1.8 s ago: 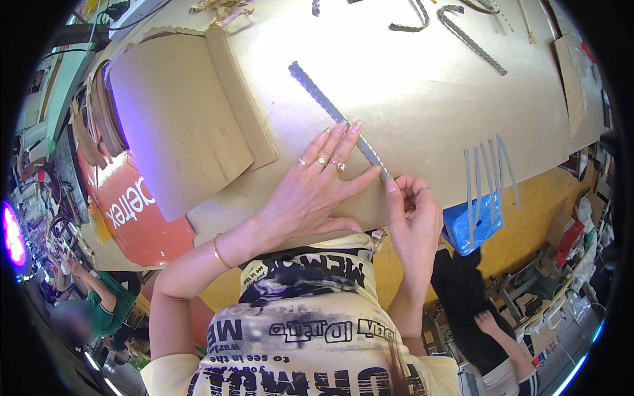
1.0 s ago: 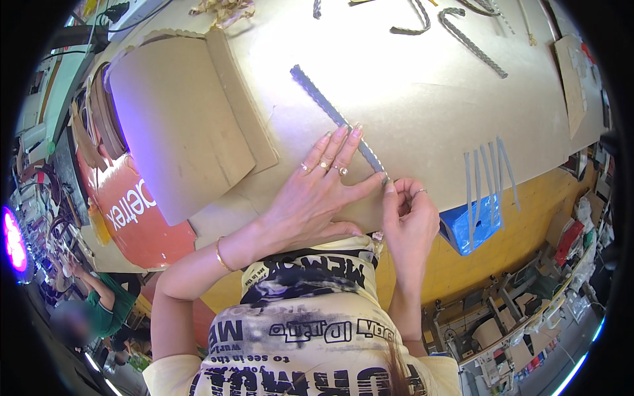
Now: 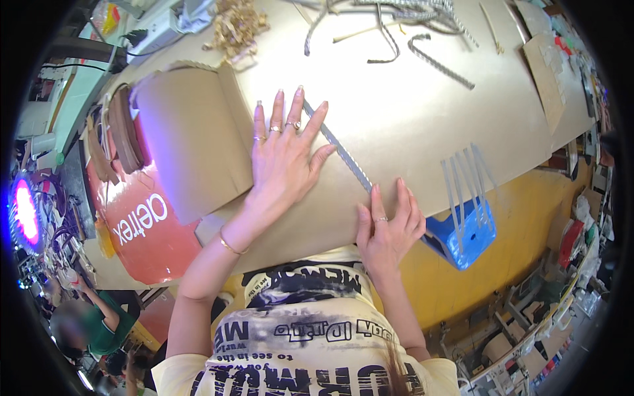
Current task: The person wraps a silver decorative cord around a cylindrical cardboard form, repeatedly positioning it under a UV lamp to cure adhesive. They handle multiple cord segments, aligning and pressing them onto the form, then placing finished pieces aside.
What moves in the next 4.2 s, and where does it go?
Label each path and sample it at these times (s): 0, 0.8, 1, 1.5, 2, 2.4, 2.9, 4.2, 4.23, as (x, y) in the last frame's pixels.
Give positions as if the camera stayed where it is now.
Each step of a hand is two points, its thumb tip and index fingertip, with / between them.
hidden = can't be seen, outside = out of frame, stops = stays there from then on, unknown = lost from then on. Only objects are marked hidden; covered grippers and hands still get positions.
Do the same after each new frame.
silver braided cord with grey backing: (338, 147) (346, 105) stops
silver braided cord: (459, 22) (459, 22) (459, 22) (458, 5) (333, 143) (312, 168) (307, 206) (357, 165) (356, 161)
left hand: (329, 145)/(325, 106) (332, 197)/(332, 164) (338, 205)/(342, 176) (339, 207)/(343, 180) (266, 112)/(300, 101) (255, 130)/(289, 148) (278, 149)/(294, 171) (353, 210)/(361, 174) (356, 214)/(363, 175)
right hand: (361, 207)/(379, 185) (413, 51)/(421, 49) (431, 28)/(440, 27) (475, 37)/(463, 39) (381, 185)/(361, 185) (362, 228)/(350, 230) (357, 258)/(357, 267) (410, 194)/(413, 189) (416, 193)/(421, 189)

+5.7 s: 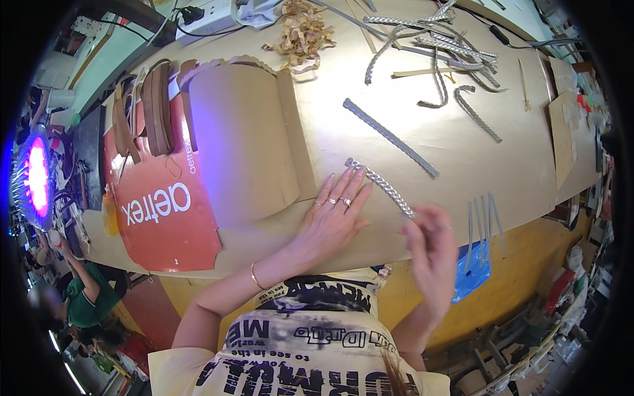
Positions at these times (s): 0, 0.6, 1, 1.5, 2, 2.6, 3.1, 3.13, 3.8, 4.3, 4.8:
silver braided cord: (383, 184) (390, 162) (401, 189) (376, 192) (375, 193) (386, 199) (381, 202) (381, 202) (382, 200) (375, 189) (376, 190)
thin grey tape strip: hidden (348, 160) (392, 173) (363, 180) (362, 181) (374, 187) (378, 190) (380, 190) (390, 195) (372, 178) (371, 179)
left hand: (363, 223)/(367, 186) (353, 208)/(351, 172) (370, 188)/(386, 159) (344, 226)/(358, 195) (343, 217)/(353, 185) (341, 207)/(360, 173) (339, 208)/(356, 174) (339, 208)/(355, 174) (341, 220)/(365, 196) (342, 217)/(372, 190) (344, 218)/(374, 189)
right hand: (411, 224)/(413, 216) (371, 172)/(370, 175) (408, 174)/(405, 170) (375, 185)/(390, 168) (372, 182)/(389, 168) (371, 184)/(388, 173) (389, 205)/(387, 213) (389, 204)/(387, 212) (378, 199)/(384, 215) (382, 187)/(383, 203) (382, 190)/(386, 203)

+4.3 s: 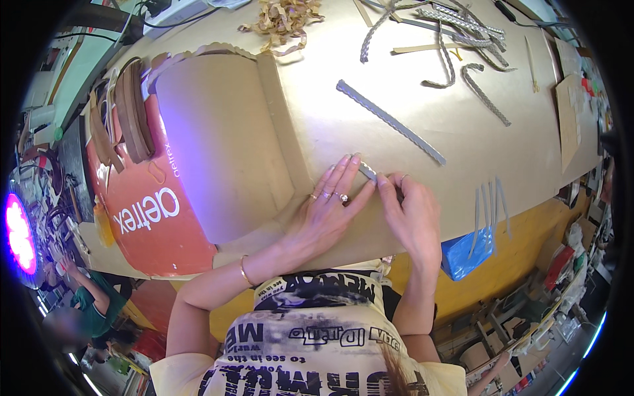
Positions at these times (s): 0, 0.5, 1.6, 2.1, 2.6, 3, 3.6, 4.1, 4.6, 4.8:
silver braided cord: (375, 178) (377, 179) (390, 198) (387, 199) (389, 201) (387, 199) (379, 191) (374, 184) (368, 183) (368, 183)
thin grey tape strip: (374, 179) (376, 180) (388, 199) (385, 200) (387, 201) (385, 200) (376, 192) (373, 186) (366, 185) (366, 185)
left hand: (340, 207)/(372, 178) (344, 209)/(374, 178) (349, 217)/(363, 177) (346, 217)/(363, 173) (340, 210)/(371, 176) (342, 214)/(379, 185) (339, 215)/(369, 186) (347, 222)/(367, 183) (345, 223)/(375, 189) (351, 222)/(381, 193)
right hand: (384, 176)/(385, 192) (384, 179)/(388, 192) (377, 184)/(383, 194) (375, 184)/(380, 192) (396, 208)/(394, 220) (394, 207)/(392, 221) (385, 197)/(386, 204) (400, 200)/(400, 205) stops

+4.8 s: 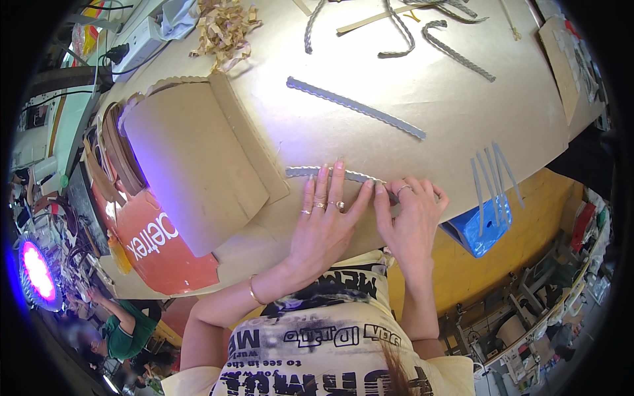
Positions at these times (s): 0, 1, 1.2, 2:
left hand: (342, 216)/(366, 181) (351, 216)/(382, 187) (350, 216)/(385, 187) (352, 214)/(389, 189)
right hand: (381, 188)/(387, 193) (403, 199)/(409, 203) stops

